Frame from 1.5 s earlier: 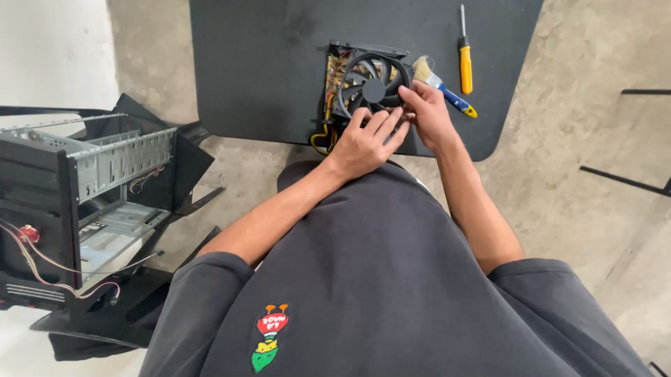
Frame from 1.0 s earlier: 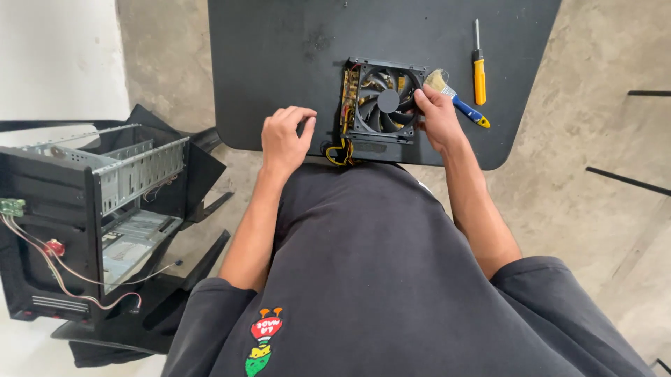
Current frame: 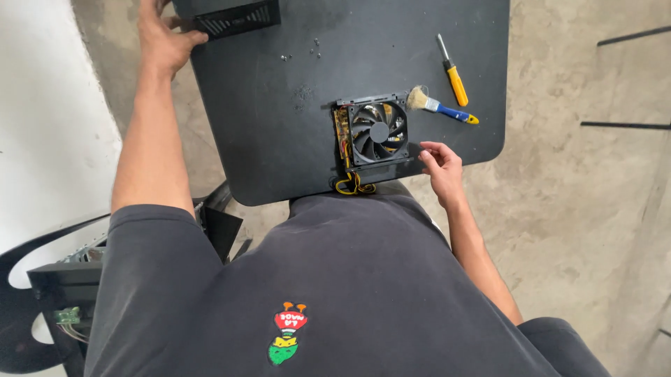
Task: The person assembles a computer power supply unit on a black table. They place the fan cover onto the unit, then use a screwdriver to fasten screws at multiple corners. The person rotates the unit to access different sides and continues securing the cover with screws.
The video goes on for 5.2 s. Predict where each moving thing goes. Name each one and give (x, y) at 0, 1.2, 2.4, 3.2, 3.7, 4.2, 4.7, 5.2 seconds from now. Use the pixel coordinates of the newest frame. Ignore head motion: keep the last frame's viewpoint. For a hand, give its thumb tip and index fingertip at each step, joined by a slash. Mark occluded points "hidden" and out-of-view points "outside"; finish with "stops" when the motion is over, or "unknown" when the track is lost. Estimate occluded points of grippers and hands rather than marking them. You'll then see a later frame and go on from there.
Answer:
black vented power supply cover: (233, 15) (391, 125) (369, 111) (368, 107) (361, 136) (379, 154) (374, 151) (384, 159)
left hand: (205, 29)/outside (369, 141)/(346, 132) (340, 138)/(344, 139) (335, 112)/(340, 107) (336, 165)/(323, 148) (358, 180)/(339, 158) (357, 176)/(337, 162) (370, 126)/(373, 106)
right hand: (424, 152)/(420, 146) (427, 131)/(421, 127) (409, 136)/(405, 139) (409, 147)/(403, 145) (404, 154)/(405, 145) (417, 169)/(394, 151) (425, 174)/(389, 148) (421, 161)/(389, 144)

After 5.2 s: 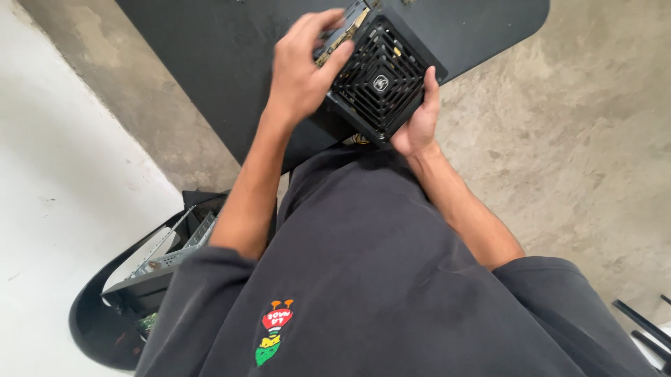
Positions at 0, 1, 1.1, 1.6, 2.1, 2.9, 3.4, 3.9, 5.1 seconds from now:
black vented power supply cover: (382, 82) (372, 66) (369, 63) (351, 77) (348, 78) (352, 66) stops
left hand: (348, 43)/(344, 16) (353, 30)/outside (349, 25)/outside (317, 59)/(306, 18) (317, 57)/(302, 18) (389, 101)/(319, 21) (392, 99)/(322, 23) stops
right hand: (430, 68)/(384, 61) (398, 73)/(404, 59) (395, 74)/(394, 66) (394, 71)/(388, 66) (385, 65)/(355, 72) (379, 72)/(350, 69) (379, 73)/(351, 70) (381, 76)/(355, 73) (393, 65)/(353, 57)

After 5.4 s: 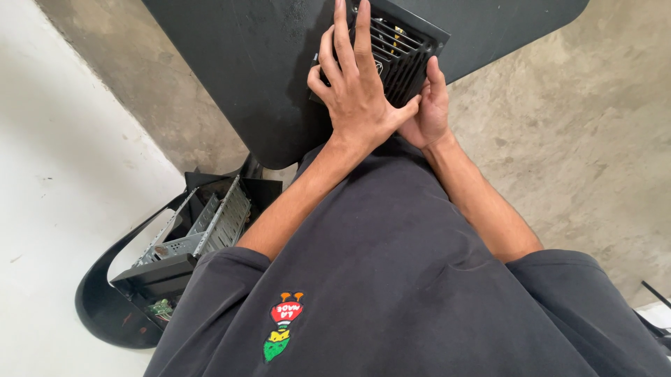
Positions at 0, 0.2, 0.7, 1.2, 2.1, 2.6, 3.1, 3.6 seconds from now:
black vented power supply cover: (386, 59) (386, 59) (386, 61) (386, 64) (378, 70) stops
left hand: (422, 92)/(361, 9) (423, 92)/(359, 9) (422, 91)/(356, 12) (410, 64)/(341, 3) (356, 46)/(366, 40) (357, 117)/(326, 55) stops
right hand: (432, 57)/(388, 49) (433, 57)/(387, 48) (432, 57)/(387, 52) (438, 57)/(402, 54) (430, 57)/(388, 52) stops

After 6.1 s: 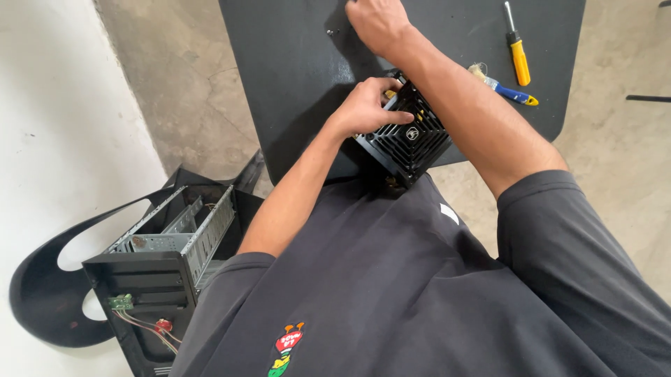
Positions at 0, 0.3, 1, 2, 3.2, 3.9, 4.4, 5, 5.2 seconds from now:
power supply base with circuit board and wires: (394, 128) (398, 124) (406, 131) (408, 129) (402, 127) (402, 133) stops
yellow-handled screwdriver: (516, 46) (516, 46) (516, 46) (516, 46) (516, 39) (464, 91) (460, 93) (427, 101) (420, 101)
left hand: (414, 118)/(403, 94) (411, 116)/(404, 104) (418, 119)/(412, 101) (417, 118)/(419, 99) (414, 117)/(412, 84) (413, 121)/(420, 95) (413, 121)/(422, 100) (412, 118)/(417, 107) (411, 117)/(417, 107)

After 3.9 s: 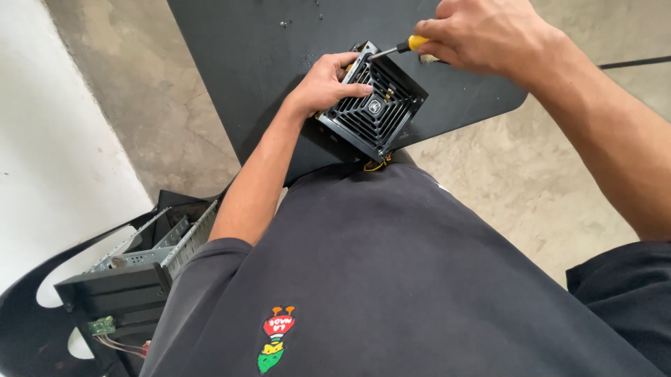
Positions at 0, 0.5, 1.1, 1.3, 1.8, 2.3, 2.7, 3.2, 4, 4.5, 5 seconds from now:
yellow-handled screwdriver: (411, 44) (407, 46) (376, 57) (370, 59) (374, 53) (374, 54) (372, 56) (370, 58) (376, 18) outside hidden
small silver screw: (321, 17) (321, 17) (321, 17) (321, 17) (321, 17) (321, 17) (321, 17) (321, 17) (321, 17) (326, 34) (333, 58)
right hand: (420, 43)/(429, 30) (417, 44)/(439, 33) (381, 60)/(403, 51) (378, 64)/(400, 54) (412, 50)/(405, 54) (400, 50)/(401, 51) (398, 48)/(408, 52) (379, 55)/(403, 63) (373, 31)/(385, 16) (324, 24)/(335, 17) unknown

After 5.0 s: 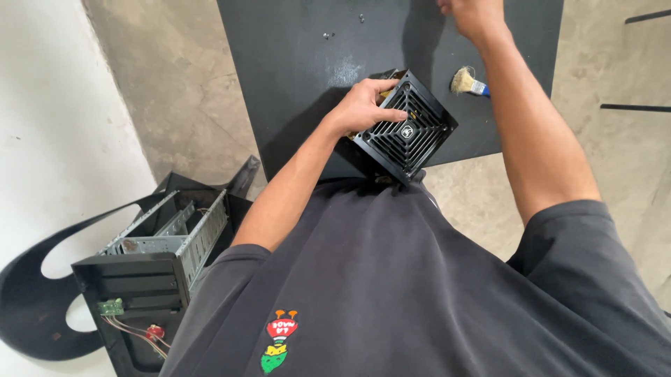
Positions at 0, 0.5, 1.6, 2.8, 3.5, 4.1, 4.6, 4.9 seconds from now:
small silver screw: (378, 92) (385, 118) (365, 127) (367, 125) (366, 128) (363, 135) stops
left hand: (406, 116)/(404, 84) (408, 113)/(409, 103) (388, 113)/(411, 101) (399, 110)/(403, 86) (405, 114)/(397, 112) (408, 117)/(413, 98) (411, 120)/(417, 97) (402, 121)/(405, 102)

